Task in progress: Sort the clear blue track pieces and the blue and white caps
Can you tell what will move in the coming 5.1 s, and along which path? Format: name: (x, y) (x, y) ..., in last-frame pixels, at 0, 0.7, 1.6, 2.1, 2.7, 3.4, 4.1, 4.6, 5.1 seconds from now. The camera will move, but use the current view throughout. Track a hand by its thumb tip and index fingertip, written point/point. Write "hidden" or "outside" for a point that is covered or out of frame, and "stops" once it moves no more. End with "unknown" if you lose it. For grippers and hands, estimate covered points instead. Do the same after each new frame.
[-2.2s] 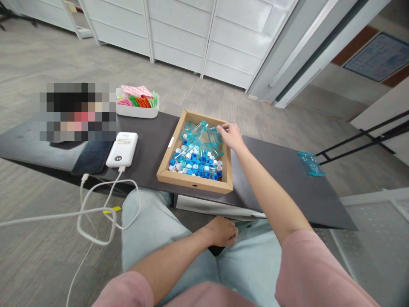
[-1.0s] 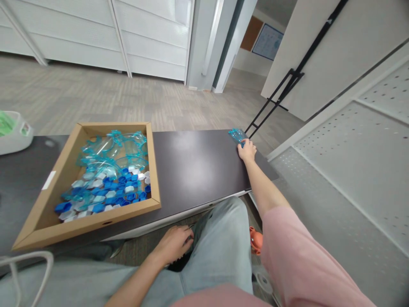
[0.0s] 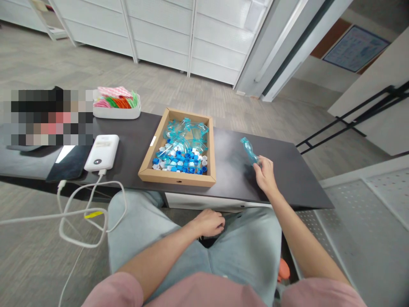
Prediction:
clear blue track piece: (249, 151) (239, 152) (195, 156) hidden hidden hidden hidden hidden hidden
left hand: (221, 230)/(221, 229) (222, 229)/(222, 229) (177, 148)/(180, 139) (174, 155)/(172, 151) (179, 158)/(172, 150) (176, 153)/(167, 143) (176, 159)/(169, 148) (179, 159)/(174, 152) unknown
right hand: (253, 164)/(254, 165) (248, 161)/(252, 164) (203, 162)/(209, 164) (193, 132)/(196, 133) (248, 161)/(245, 160) (250, 162)/(248, 167) (242, 165)/(241, 168) (242, 165)/(241, 173) (241, 165)/(242, 172)

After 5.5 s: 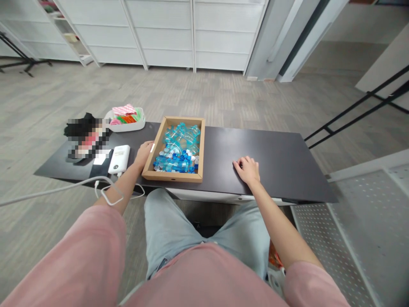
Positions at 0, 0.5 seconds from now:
right hand: (234, 162)/(235, 167) (207, 153)/(209, 157)

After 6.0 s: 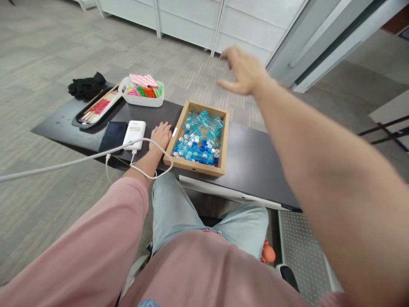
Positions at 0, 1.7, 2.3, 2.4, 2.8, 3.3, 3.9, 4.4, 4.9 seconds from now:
short straight clear blue track piece: hidden (276, 163) (273, 157) (270, 151) (268, 140) (267, 140) (270, 143) stops
right hand: (223, 68)/(221, 69) (274, 172)/(273, 165) (272, 164)/(271, 159) (268, 157)/(268, 152) (261, 146)/(266, 141) (262, 147)/(266, 141) (245, 139)/(246, 132) (215, 124)/(216, 119) (227, 118)/(223, 117)

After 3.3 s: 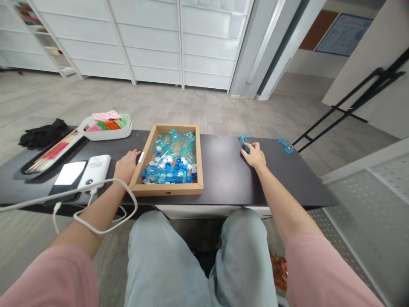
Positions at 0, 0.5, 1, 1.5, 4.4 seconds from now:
curved clear blue track piece: hidden hidden (188, 138) (189, 131) (280, 145)
right hand: (241, 150)/(244, 144) (221, 147)/(220, 140) (187, 140)/(188, 135) (195, 130)/(194, 132) (277, 150)/(281, 147)

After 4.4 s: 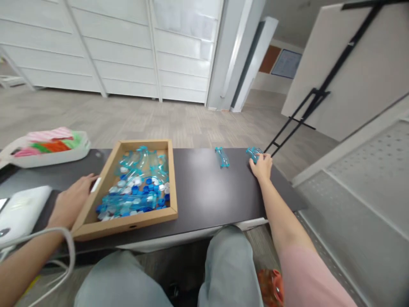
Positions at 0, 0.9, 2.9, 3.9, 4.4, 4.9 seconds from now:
curved clear blue track piece: hidden (144, 171) (246, 156) stops
right hand: (250, 160)/(253, 156) (154, 179)/(153, 171) (243, 163)/(242, 159) (246, 164)/(245, 159) (247, 164)/(246, 159) (246, 163)/(248, 157)

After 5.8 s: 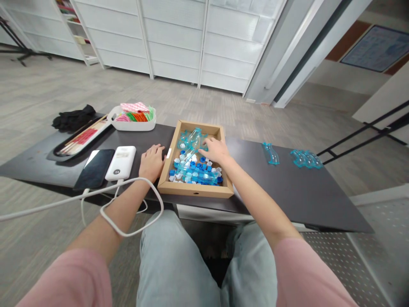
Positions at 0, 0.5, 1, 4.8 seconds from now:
clear blue track piece: (203, 143) (205, 145) (207, 135) (344, 201)
right hand: (200, 149)/(204, 146) (202, 142)/(206, 144) (208, 134)/(215, 137) (345, 204)/(350, 207)

